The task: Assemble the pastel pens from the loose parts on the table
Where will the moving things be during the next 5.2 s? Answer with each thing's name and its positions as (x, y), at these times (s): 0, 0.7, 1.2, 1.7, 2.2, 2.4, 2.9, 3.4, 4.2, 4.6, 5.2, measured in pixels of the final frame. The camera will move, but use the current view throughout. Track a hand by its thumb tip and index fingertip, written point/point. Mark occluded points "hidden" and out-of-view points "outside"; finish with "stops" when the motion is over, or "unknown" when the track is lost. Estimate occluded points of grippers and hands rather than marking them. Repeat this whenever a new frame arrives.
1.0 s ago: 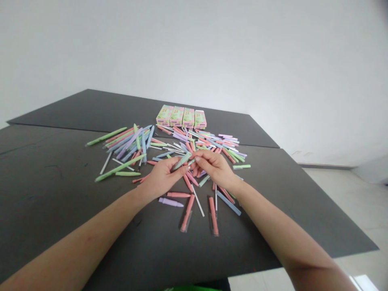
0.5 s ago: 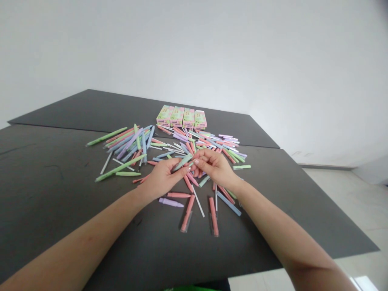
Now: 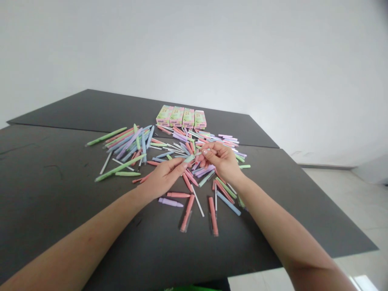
mint green pen barrel: (187, 161) (189, 162) (189, 162) (188, 162) (187, 160) (184, 158) (178, 150) (180, 152) (185, 158) (187, 161) (187, 161)
white pen refill: (198, 200) (198, 200) (198, 200) (198, 200) (198, 200) (198, 200) (198, 200) (201, 195) (216, 145) (209, 148) (199, 153)
left hand: (189, 165)/(190, 170) (188, 164)/(191, 170) (188, 163)/(187, 173) (188, 163)/(188, 173) (185, 162)/(182, 173) (183, 159)/(177, 172) (178, 153)/(182, 158) (181, 155)/(182, 160) (184, 160)/(183, 169) (187, 163)/(188, 170) (187, 163)/(191, 168)
right hand: (201, 152)/(201, 153) (196, 155)/(196, 158) (196, 155)/(194, 160) (196, 155)/(188, 160) (205, 149)/(197, 151) (211, 146)/(206, 148) (203, 188)/(202, 188) (201, 193)/(203, 192) (218, 144)/(218, 145) (215, 141)/(213, 145) (206, 150)/(202, 148)

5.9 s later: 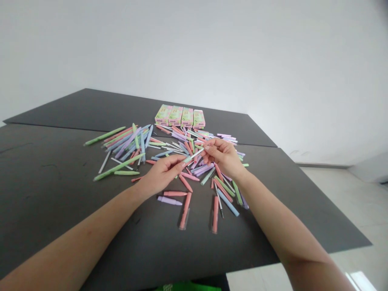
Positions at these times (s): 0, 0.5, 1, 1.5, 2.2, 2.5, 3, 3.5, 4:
white pen refill: (196, 154) (193, 150) (194, 150) (194, 151) stops
light green pen barrel with clip: (245, 165) (245, 165) (238, 165) (235, 158) hidden hidden hidden hidden hidden
left hand: (187, 164)/(192, 163) (185, 161)/(185, 165) (187, 162)/(186, 166) (186, 161)/(186, 166) (183, 159)/(185, 162) (183, 160)/(185, 162) (183, 160)/(186, 161) (184, 161)/(185, 162) (184, 161)/(185, 165)
right hand: (207, 147)/(204, 147) (236, 145)/(234, 145) (241, 166)/(239, 165) (236, 161)/(236, 160) (215, 174)/(208, 168) (218, 166)/(213, 163) (222, 170)/(220, 170) (219, 168)/(213, 170) (217, 177)/(216, 174)

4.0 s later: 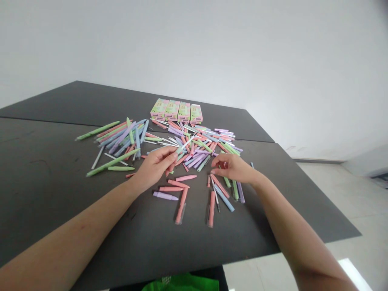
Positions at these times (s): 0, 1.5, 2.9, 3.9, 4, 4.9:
mint green pen barrel: (179, 150) (178, 151) (185, 163) stops
white pen refill: (187, 142) (186, 143) (195, 159) (196, 161) stops
left hand: (179, 155)/(180, 160) (179, 156)/(181, 159) (184, 166)/(188, 165) (185, 168)/(189, 165) stops
right hand: (213, 172)/(213, 169) (205, 186)/(207, 184) (218, 155)/(215, 152) (215, 159)/(212, 156) stops

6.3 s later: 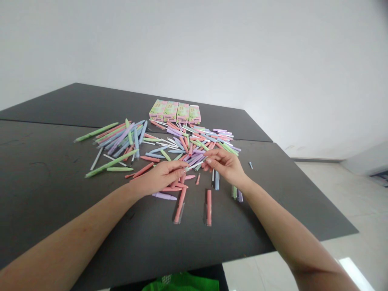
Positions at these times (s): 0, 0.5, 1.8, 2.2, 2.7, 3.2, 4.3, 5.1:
mint green pen barrel: (184, 171) (182, 160) (168, 150) (171, 154) (175, 159) (175, 161) (180, 165) (174, 166)
white pen refill: (194, 166) (189, 155) (175, 143) (178, 150) (184, 155) (185, 157) hidden hidden
mint green tapered pen half: (200, 165) (200, 165) (171, 162) (200, 142) (211, 146) (205, 151) (193, 160) (186, 163)
left hand: (188, 172)/(191, 170) (183, 161)/(184, 168) (168, 153)/(174, 149) (171, 156)/(176, 153) (174, 162)/(180, 160) (175, 163)/(182, 163) (182, 168)/(189, 165) (180, 167)/(188, 163)
right hand: (210, 160)/(205, 156) (205, 165)/(199, 166) (176, 164)/(175, 159) (203, 145)/(202, 142) (209, 150)/(208, 146) (205, 155)/(203, 150) (190, 164)/(190, 164) (194, 160)/(198, 171)

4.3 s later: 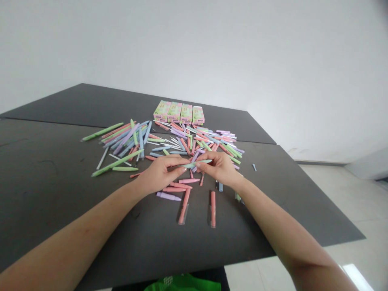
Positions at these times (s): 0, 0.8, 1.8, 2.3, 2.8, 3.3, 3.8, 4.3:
mint green tapered pen half: (203, 162) (196, 165) (199, 163) (199, 162) (195, 163) (197, 160) (194, 162) (192, 157)
left hand: (187, 169)/(194, 166) (185, 168)/(193, 164) (184, 168)/(191, 165) (184, 167)/(191, 164) (183, 166)/(190, 163) (182, 165)/(189, 162) (180, 164)/(187, 161) (178, 161)/(184, 157)
right hand: (196, 165)/(195, 165) (199, 161)/(203, 172) (201, 168)/(200, 161) (199, 167)/(202, 171) (197, 164)/(195, 164) (198, 164)/(197, 163) (196, 161)/(197, 163) (198, 156)/(199, 155)

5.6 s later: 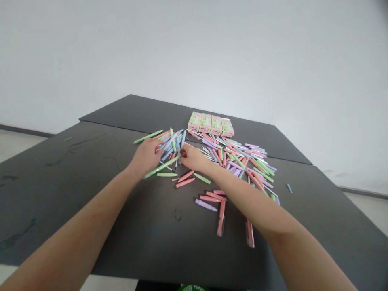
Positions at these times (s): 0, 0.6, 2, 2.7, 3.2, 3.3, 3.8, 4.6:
light green assembled pen: (162, 167) (170, 158) hidden hidden (157, 158) stops
white pen refill: (166, 166) (166, 166) (166, 166) (166, 166) (166, 166) (166, 166) (166, 166) (182, 160)
left hand: (162, 150)/(164, 144) (172, 160)/(166, 160) (164, 154)/(166, 152) (163, 152)/(167, 152) (151, 149)/(153, 149) (151, 152)/(152, 152) (153, 158)/(148, 163) (150, 158)/(148, 163)
right hand: (182, 158)/(180, 154) (176, 155)/(181, 156) (177, 163)/(168, 164) (191, 164)/(179, 162) (177, 163)/(168, 162) (181, 164)/(172, 164) (175, 166)/(174, 167) (189, 165)/(191, 166)

